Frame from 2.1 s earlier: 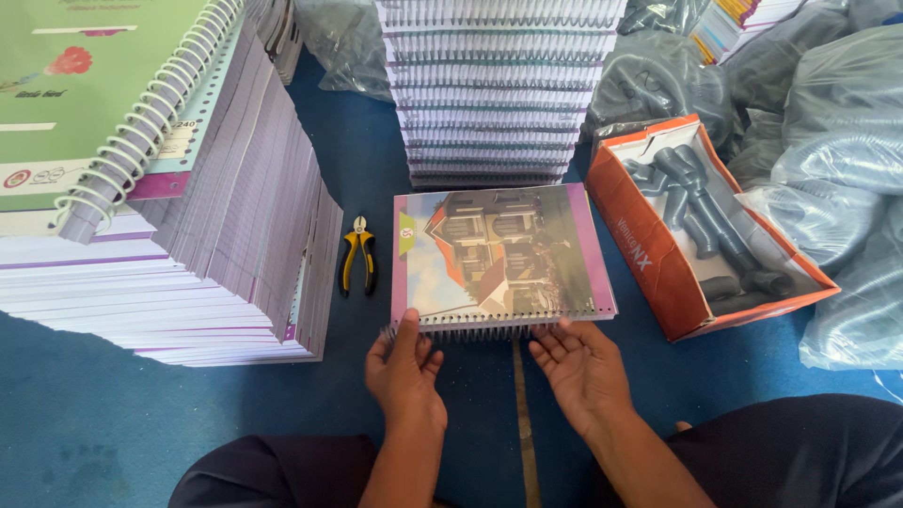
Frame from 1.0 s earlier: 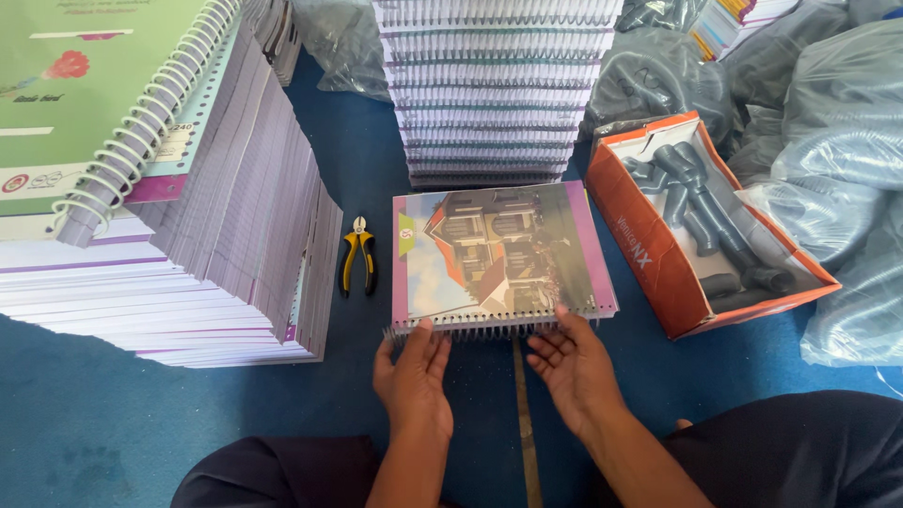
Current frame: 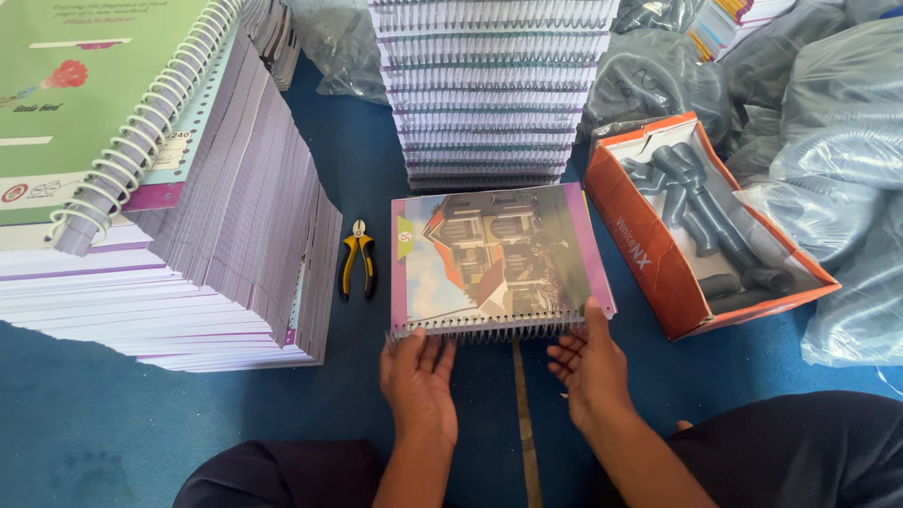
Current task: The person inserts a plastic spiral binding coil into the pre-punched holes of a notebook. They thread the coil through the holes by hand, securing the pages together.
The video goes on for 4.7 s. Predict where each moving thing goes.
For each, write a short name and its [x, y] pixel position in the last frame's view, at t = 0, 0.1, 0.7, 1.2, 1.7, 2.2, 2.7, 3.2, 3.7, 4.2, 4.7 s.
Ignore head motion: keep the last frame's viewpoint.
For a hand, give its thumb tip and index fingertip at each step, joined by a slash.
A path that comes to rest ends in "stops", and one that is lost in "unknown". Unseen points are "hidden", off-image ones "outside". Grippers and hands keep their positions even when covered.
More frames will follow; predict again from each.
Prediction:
left hand: [417, 331]/[406, 325] [417, 334]/[399, 321] [407, 323]/[401, 323] [411, 317]/[397, 329] [424, 320]/[406, 328] [430, 321]/[405, 328] [440, 318]/[417, 319] [441, 330]/[420, 328] [477, 331]/[445, 319] [435, 325]/[446, 321] [417, 319]/[419, 332]
right hand: [596, 304]/[567, 329] [595, 301]/[568, 329] [569, 319]/[564, 317] [564, 313]/[554, 313] [563, 311]/[554, 312] [557, 310]/[551, 310] [552, 306]/[546, 314] [544, 306]/[538, 320] [539, 307]/[532, 324] [538, 308]/[535, 326] [611, 325]/[575, 320]

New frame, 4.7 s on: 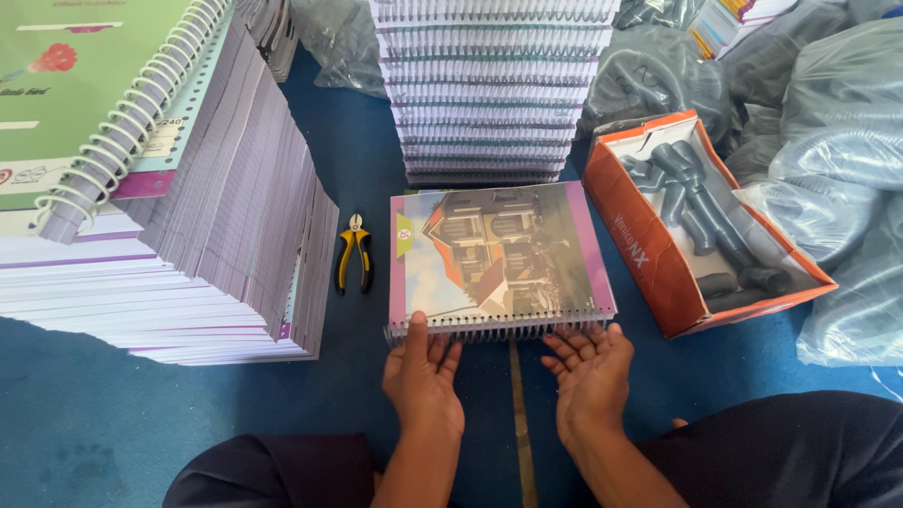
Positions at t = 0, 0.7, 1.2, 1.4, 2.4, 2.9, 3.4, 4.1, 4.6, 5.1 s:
left hand: [417, 319]/[419, 331] [405, 336]/[418, 326] [406, 319]/[417, 336] [401, 313]/[417, 327] [413, 329]/[420, 322] [418, 326]/[426, 329] [406, 325]/[413, 343] [410, 335]/[410, 335] [406, 330]/[411, 340] [395, 326]/[411, 339]
right hand: [612, 327]/[576, 321] [602, 305]/[582, 326] [603, 300]/[575, 318] [594, 310]/[575, 308] [574, 306]/[568, 322] [581, 308]/[574, 324] [581, 316]/[572, 323] [612, 306]/[582, 323] stops

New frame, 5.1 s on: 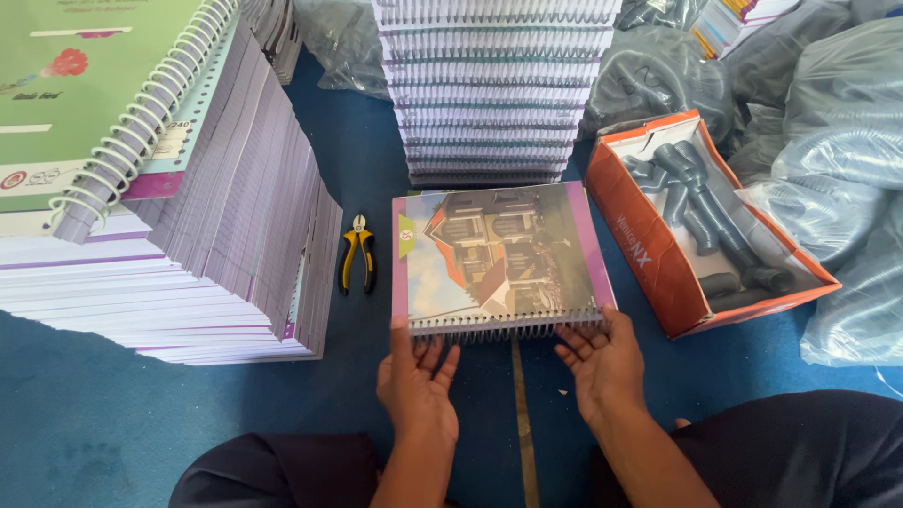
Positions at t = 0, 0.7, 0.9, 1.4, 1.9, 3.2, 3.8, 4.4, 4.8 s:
purple notebook with house cover: [501, 257] [503, 259] [502, 258] [504, 259] [501, 261] [514, 247] [534, 289] [528, 331] [526, 327]
clear plastic spiral coil: [501, 327] [503, 328] [504, 328] [505, 328] [505, 330] [524, 301] [538, 261] [523, 305] [530, 304]
left hand: [396, 324]/[412, 337] [388, 338]/[407, 334] [421, 335]/[424, 328] [430, 328]/[437, 325] [469, 327]/[458, 319] [511, 313]/[517, 290] [513, 287]/[517, 243] [511, 323]/[507, 292] [542, 331]/[526, 296]
right hand: [613, 304]/[583, 313] [602, 316]/[583, 312] [589, 314]/[579, 316] [580, 310]/[575, 319] [561, 314]/[558, 317] [593, 317]/[615, 343] [610, 302]/[613, 277] [594, 333]/[601, 306] [649, 311]/[656, 288]

